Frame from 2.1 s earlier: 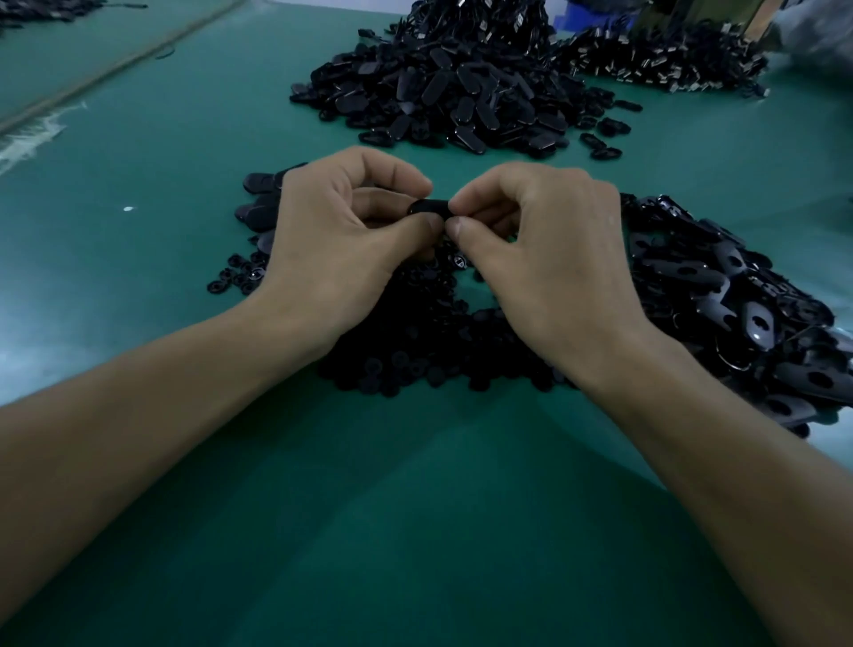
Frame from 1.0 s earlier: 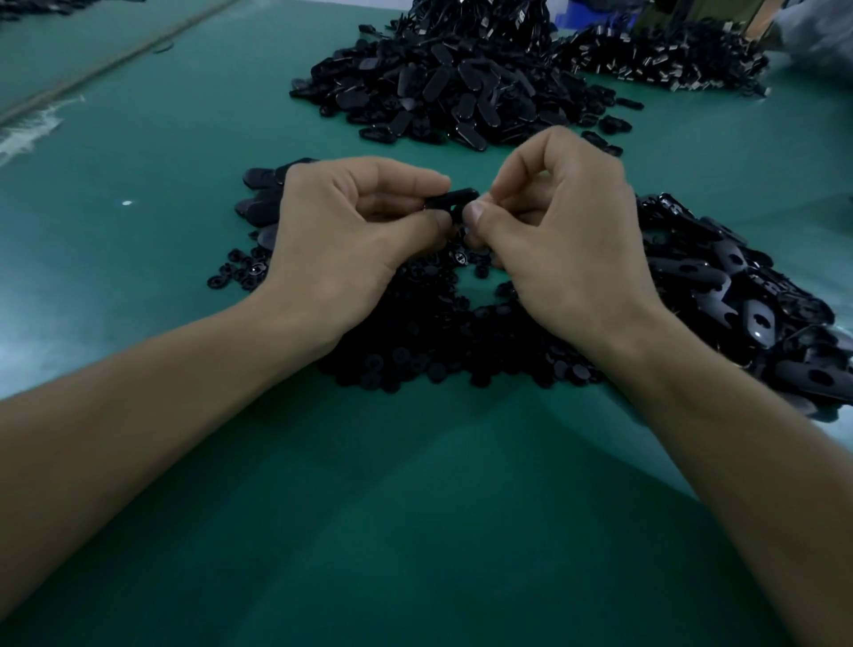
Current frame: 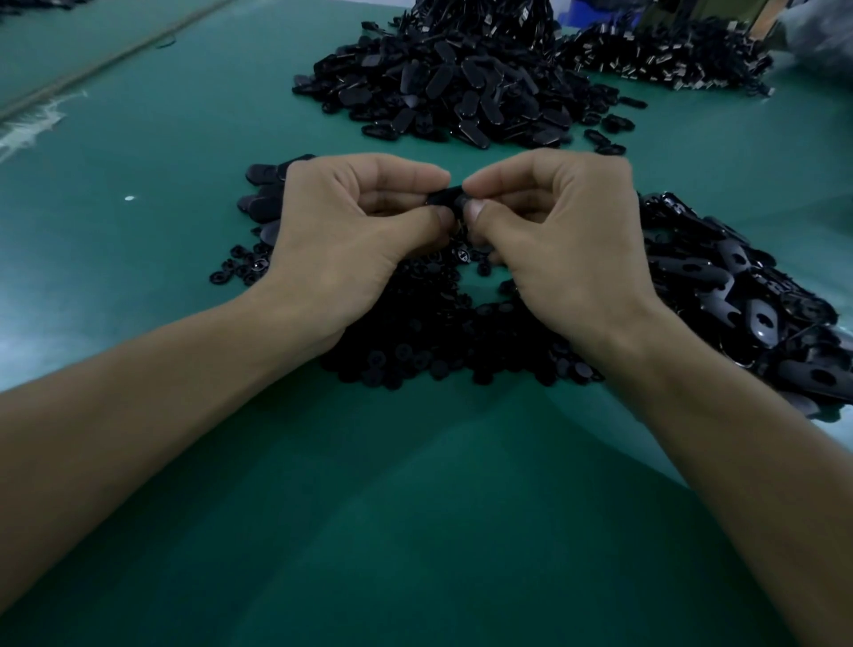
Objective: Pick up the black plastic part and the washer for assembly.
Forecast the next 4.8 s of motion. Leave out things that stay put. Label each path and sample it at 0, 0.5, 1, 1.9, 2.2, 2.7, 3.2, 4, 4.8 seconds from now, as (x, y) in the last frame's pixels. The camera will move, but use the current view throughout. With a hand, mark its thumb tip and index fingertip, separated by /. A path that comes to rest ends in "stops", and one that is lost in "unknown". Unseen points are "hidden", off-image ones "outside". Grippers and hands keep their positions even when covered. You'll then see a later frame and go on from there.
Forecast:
black oval plastic part: (448, 199) (449, 199) (448, 200) (434, 201) (434, 200) (454, 209) (458, 200) (373, 183) hidden
black oval plastic part: hidden hidden hidden hidden hidden hidden hidden (515, 220) (479, 204)
left hand: (454, 222)/(447, 186) (455, 222)/(449, 189) (455, 220)/(449, 185) (446, 215)/(443, 192) (444, 204)/(437, 187) (451, 219)/(444, 194) (461, 216)/(455, 190) (390, 167)/(403, 167) (455, 187)/(459, 173)
right hand: (466, 201)/(459, 187) (472, 201)/(459, 188) (467, 199)/(457, 188) (459, 214)/(440, 192) (462, 216)/(438, 194) (465, 218)/(472, 208) (472, 209)/(481, 204) (534, 213)/(525, 196) (488, 205)/(464, 189)

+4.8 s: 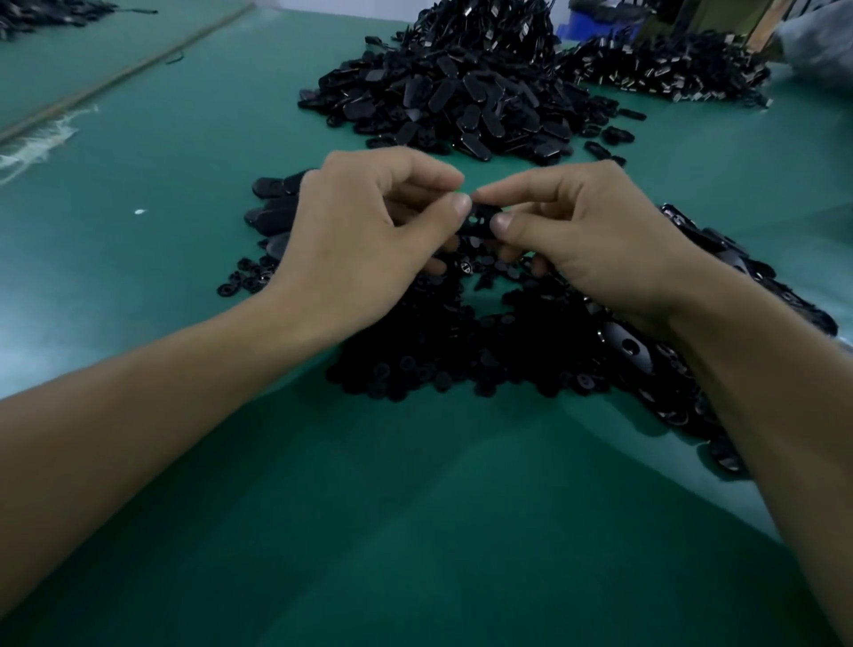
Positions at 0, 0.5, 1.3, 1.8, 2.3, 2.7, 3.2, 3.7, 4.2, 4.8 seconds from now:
black oval plastic part: (481, 217) (475, 226) (450, 188) (455, 200) (449, 213) (453, 220) (451, 223) (453, 227) (451, 223) (438, 225)
small black washer: hidden hidden hidden (472, 272) (491, 214) (500, 207) (469, 227) hidden hidden hidden
left hand: (457, 201)/(461, 188) (452, 220)/(461, 208) (437, 204)/(442, 152) (446, 215)/(454, 181) (438, 219)/(444, 205) (443, 225)/(452, 206) (447, 228)/(457, 208) (455, 235)/(463, 201) (453, 232)/(457, 203) (453, 235)/(464, 208)
right hand: (490, 218)/(467, 203) (492, 229)/(494, 217) (452, 282)/(467, 291) (468, 269)/(477, 278) (494, 208)/(487, 211) (490, 216)/(489, 196) (468, 229)/(463, 218) (472, 224)/(463, 218) (472, 215)/(457, 210) (462, 226)/(445, 219)

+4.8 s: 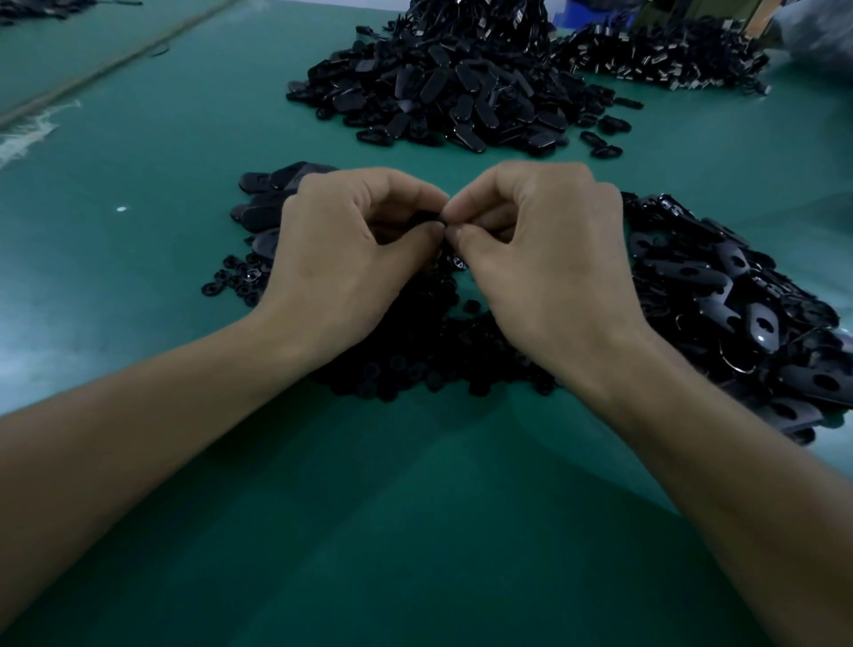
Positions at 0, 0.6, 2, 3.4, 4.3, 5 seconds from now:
black oval plastic part: (429, 219) (441, 216) (377, 188) hidden hidden hidden
black oval plastic part: hidden hidden hidden (516, 232) (447, 209) (436, 177)
left hand: (444, 229)/(454, 200) (445, 227)/(442, 199) (392, 193)/(388, 151) (456, 220)/(458, 230) (429, 187)/(412, 174) (451, 199)/(444, 167)
right hand: (453, 220)/(435, 212) (456, 228)/(454, 213) (569, 249)/(584, 245) (544, 230)/(519, 225) (451, 221)/(449, 190) (460, 213)/(453, 209)

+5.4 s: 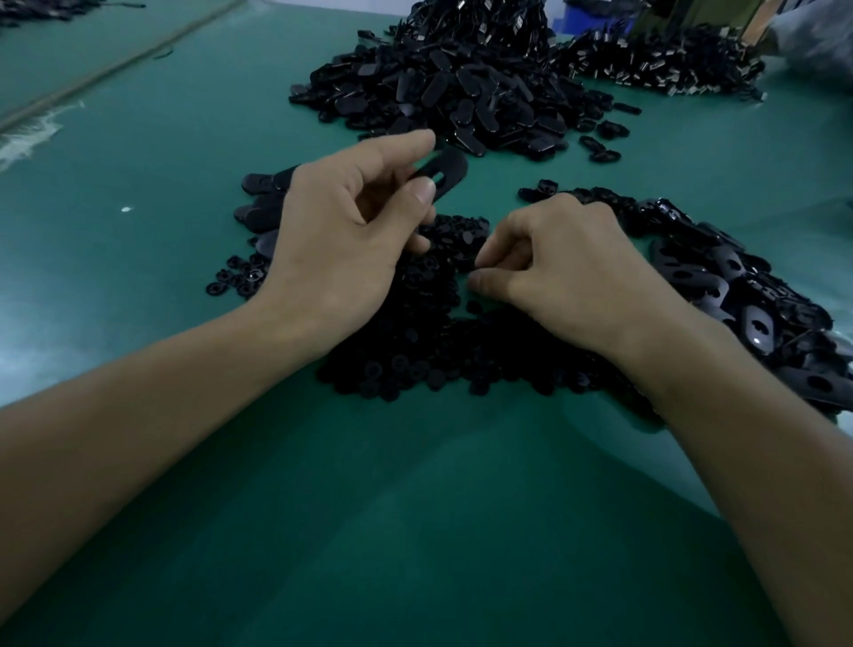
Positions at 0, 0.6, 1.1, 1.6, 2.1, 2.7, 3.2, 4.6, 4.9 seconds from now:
black oval plastic part: (439, 175) (442, 199) (438, 200) (447, 204) (444, 203) (436, 213) (437, 217) (457, 230) (464, 208)
small black washer: hidden (483, 227) (483, 211) (471, 205) hidden hidden hidden hidden hidden
left hand: (421, 184)/(429, 135) (429, 196)/(438, 170) (425, 196)/(429, 164) (435, 209)/(445, 178) (447, 218)/(453, 178) (435, 223)/(456, 206) (431, 215)/(465, 208) (450, 215)/(451, 207) (458, 216)/(465, 200)
right hand: (464, 275)/(474, 272) (495, 222)/(479, 229) (485, 220)/(487, 196) (473, 204)/(469, 200) (466, 212)/(456, 198) (458, 216)/(439, 202) (439, 227)/(440, 203) (460, 235)/(469, 230) (466, 220)/(476, 214)

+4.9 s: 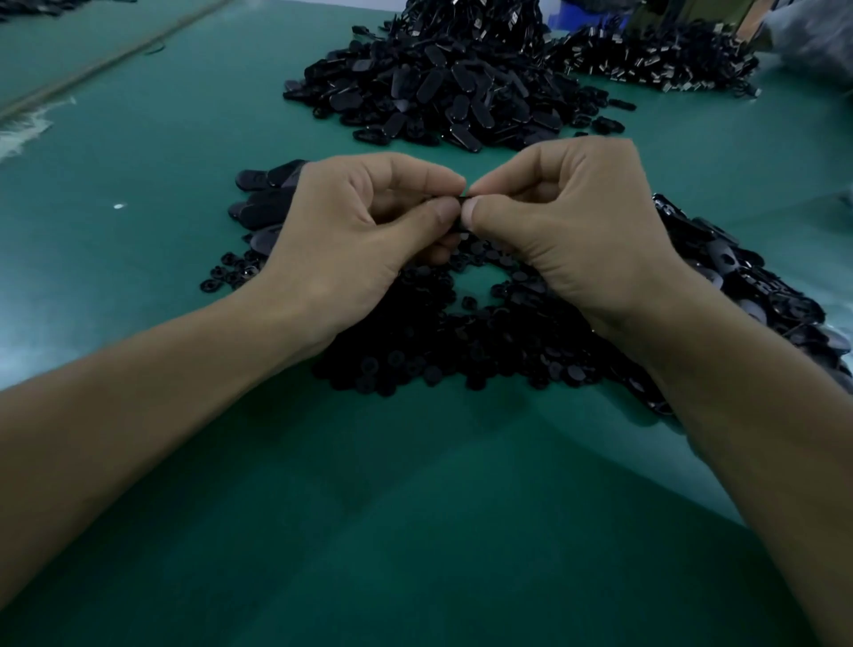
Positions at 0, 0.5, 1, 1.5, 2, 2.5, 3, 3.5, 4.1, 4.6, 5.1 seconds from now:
black oval plastic part: (460, 203) (446, 208) (366, 172) (337, 184) hidden hidden hidden hidden hidden hidden hidden
black oval plastic part: hidden hidden hidden (561, 223) (548, 231) (542, 218) (459, 212) (453, 193) (425, 165) (437, 177) (430, 203)
left hand: (454, 211)/(461, 195) (448, 224)/(445, 202) (382, 171)/(372, 140) (362, 170)/(353, 173) (423, 191)/(416, 208) (442, 218)/(433, 233) (441, 203)/(447, 197) (433, 180)/(435, 169) (434, 190)/(439, 170) (428, 188)/(450, 161) (422, 210)/(431, 185)
right hand: (461, 215)/(471, 210) (460, 218)/(465, 214) (564, 231)/(579, 215) (572, 229)/(569, 221) (556, 224)/(560, 216) (553, 196)/(565, 219) (467, 212)/(454, 203) (469, 204)/(465, 202) (461, 216)/(445, 201) (453, 255)/(448, 258) (478, 219)/(475, 205)

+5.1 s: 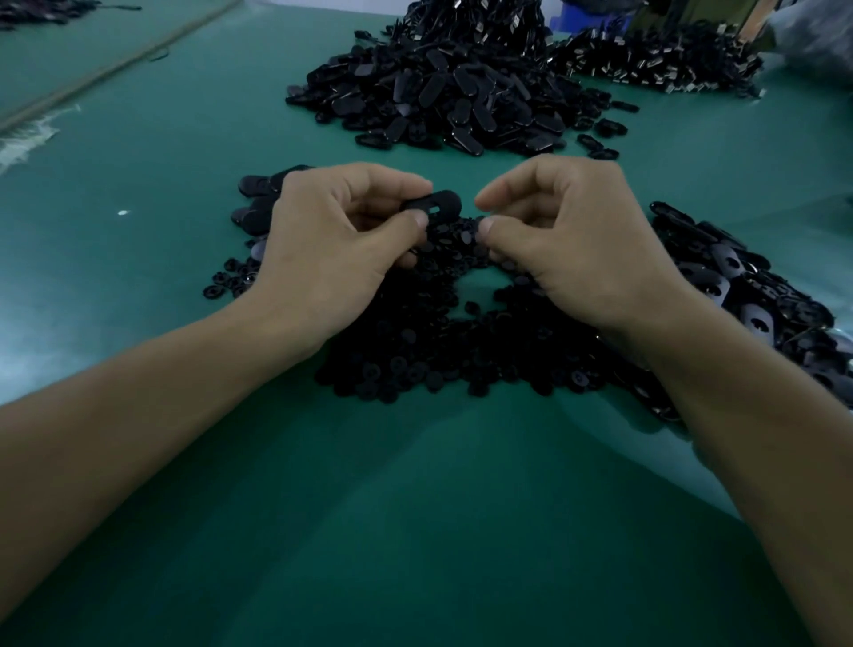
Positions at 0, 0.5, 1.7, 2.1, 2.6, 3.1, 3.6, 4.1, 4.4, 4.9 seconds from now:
black oval plastic part: (432, 208) (435, 209) (444, 211) (437, 213) (427, 213) (445, 221) (443, 214) (442, 230) (389, 188) (344, 203)
small black washer: (480, 221) (484, 212) (462, 212) hidden hidden hidden hidden hidden hidden hidden
left hand: (423, 215)/(433, 190) (421, 213)/(433, 187) (437, 220)/(446, 191) (437, 220)/(446, 196) (436, 215)/(435, 191) (442, 217)/(436, 186) (450, 232)/(442, 196) (443, 245)/(435, 219) (395, 184)/(400, 156) (367, 186)/(361, 167)
right hand: (480, 224)/(476, 210) (489, 217)/(472, 207) (463, 213)/(464, 207) (452, 217)/(447, 211) (444, 223)/(435, 210) (455, 233)/(448, 211) (459, 229)/(459, 217) (454, 239)/(454, 230) (552, 222)/(536, 199) (591, 240)/(557, 229)

